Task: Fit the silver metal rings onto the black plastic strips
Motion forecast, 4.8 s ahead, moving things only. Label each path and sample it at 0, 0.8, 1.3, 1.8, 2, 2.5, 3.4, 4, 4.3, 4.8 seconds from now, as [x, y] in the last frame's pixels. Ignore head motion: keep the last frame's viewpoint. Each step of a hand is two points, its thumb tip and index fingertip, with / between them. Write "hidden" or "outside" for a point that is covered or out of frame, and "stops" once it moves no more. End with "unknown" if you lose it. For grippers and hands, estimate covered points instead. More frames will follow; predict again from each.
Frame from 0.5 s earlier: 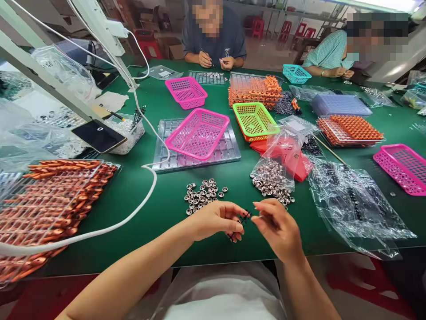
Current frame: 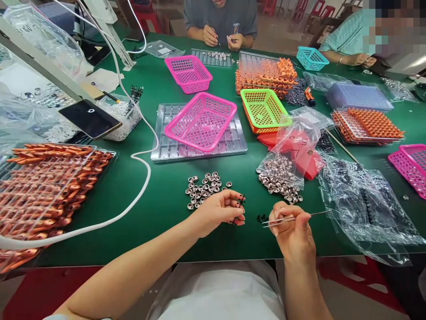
black plastic strip: [239, 204] [240, 216] [255, 209] [265, 228] [264, 228] [250, 221] [260, 190] [265, 194] [256, 201] [246, 208]
metal tweezers: [294, 218] [293, 221] [299, 217] [289, 218] [286, 217] [273, 224] [320, 226] [318, 227] [319, 227] [296, 224]
silver metal ring: hidden hidden hidden hidden hidden hidden hidden [270, 195] [266, 201] [251, 203]
left hand: [249, 212]/[243, 201] [252, 209]/[250, 205] [252, 231]/[271, 235] [244, 256]/[269, 263] [245, 251]/[257, 251] [257, 234]/[259, 221] [269, 196]/[266, 190] [267, 196]/[269, 198] [265, 205]/[265, 208] [247, 205]/[251, 208]
right hand: [306, 214]/[283, 214] [283, 218]/[279, 213] [304, 219]/[296, 215] [289, 218]/[279, 213] [284, 217]/[275, 213] [270, 225]/[261, 222] [308, 219]/[303, 216] [305, 220]/[302, 217] [305, 220]/[302, 216] [279, 218]/[282, 213]

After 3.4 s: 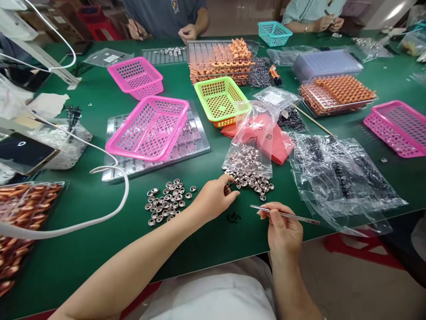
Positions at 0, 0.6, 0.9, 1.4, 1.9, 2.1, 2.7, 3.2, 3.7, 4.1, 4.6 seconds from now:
black plastic strip: [228, 188] [234, 190] [219, 201] [210, 212] [216, 208] [216, 208] [216, 218] [213, 233] [210, 244] [210, 219] [200, 207]
metal tweezers: [285, 214] [285, 216] [284, 216] [254, 220] [250, 226] [250, 226] [245, 214] [240, 219] [239, 224] [243, 218] [259, 216]
silver metal ring: hidden [240, 190] [230, 199] [216, 204] hidden hidden hidden hidden [221, 265] [222, 234] [216, 207]
left hand: [237, 192]/[235, 185] [237, 191]/[239, 194] [229, 203]/[231, 206] [211, 208]/[217, 209] [208, 207]/[215, 208] [208, 207]/[215, 208] [216, 218]/[221, 220] [220, 240]/[224, 243] [219, 270]/[221, 271] [224, 241]/[224, 235] [218, 211]/[221, 205]
right hand: [273, 210]/[268, 207] [271, 211]/[268, 208] [270, 211]/[267, 207] [239, 217]/[240, 211] [233, 221]/[232, 216] [233, 221]/[232, 217] [236, 213]/[236, 213] [234, 222]/[233, 221] [234, 228]/[233, 227] [238, 222]/[238, 220] [245, 213]/[246, 211]

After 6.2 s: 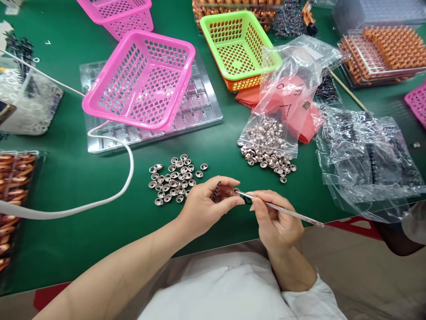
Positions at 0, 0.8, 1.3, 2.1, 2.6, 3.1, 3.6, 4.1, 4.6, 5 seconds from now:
metal tweezers: [280, 209] [280, 210] [278, 214] [275, 216] [277, 218] [276, 218] [272, 225] [264, 230] [270, 231] [273, 225]
right hand: [254, 202]/[256, 197] [254, 201]/[255, 197] [250, 203]/[255, 196] [248, 205]/[253, 198] [250, 204]/[254, 198] [249, 205]/[252, 199] [246, 207]/[250, 203] [242, 209]/[241, 208] [245, 211]/[247, 209] [247, 208]/[250, 205]

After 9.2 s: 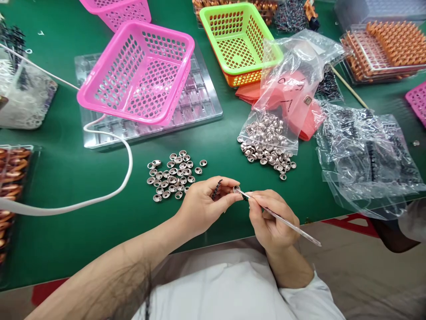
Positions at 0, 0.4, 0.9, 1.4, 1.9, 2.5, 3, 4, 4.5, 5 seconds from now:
black plastic strip: [217, 189] [217, 189] [217, 187] [161, 171] [232, 185] [240, 180] [240, 181] [235, 183] [245, 161] [238, 177]
metal tweezers: [279, 218] [278, 216] [277, 215] [283, 213] [311, 206] [288, 201] [285, 201] [293, 194] [308, 196] [309, 196]
silver metal ring: [236, 189] [235, 189] [236, 188] [197, 172] [162, 158] stops
left hand: [243, 195]/[240, 188] [242, 194]/[239, 188] [242, 193]/[239, 187] [175, 169]/[172, 159] [239, 189]/[240, 172] [240, 187]/[244, 172] [239, 188]/[244, 173] [241, 187]/[247, 177] [249, 165]/[248, 164] [246, 177]/[248, 178]
right hand: [250, 203]/[254, 200] [249, 202]/[253, 199] [249, 202]/[253, 198] [256, 201]/[263, 199] [281, 194]/[286, 192] [265, 194]/[268, 192] [262, 194]/[265, 192] [279, 192]/[279, 195] [289, 190]/[290, 191] [290, 189]/[291, 191]

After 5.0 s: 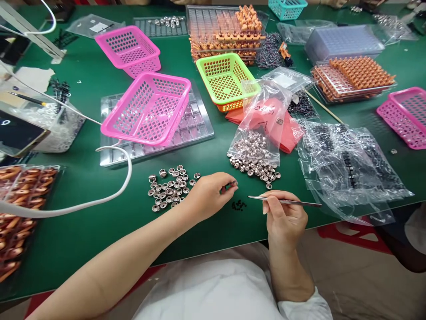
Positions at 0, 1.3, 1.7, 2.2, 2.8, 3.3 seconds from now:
black plastic strip: [226, 187] [207, 201] stops
metal tweezers: [285, 201] [257, 210] [257, 210] [256, 211] [249, 219] [251, 218]
silver metal ring: [236, 184] [222, 197] stops
left hand: [233, 187]/[235, 188] [222, 203]/[225, 197] stops
right hand: [269, 195]/[271, 197] [238, 206]/[237, 200] [237, 206]/[235, 201] [236, 207]/[234, 201] [230, 211]/[229, 203] [232, 210]/[229, 203]

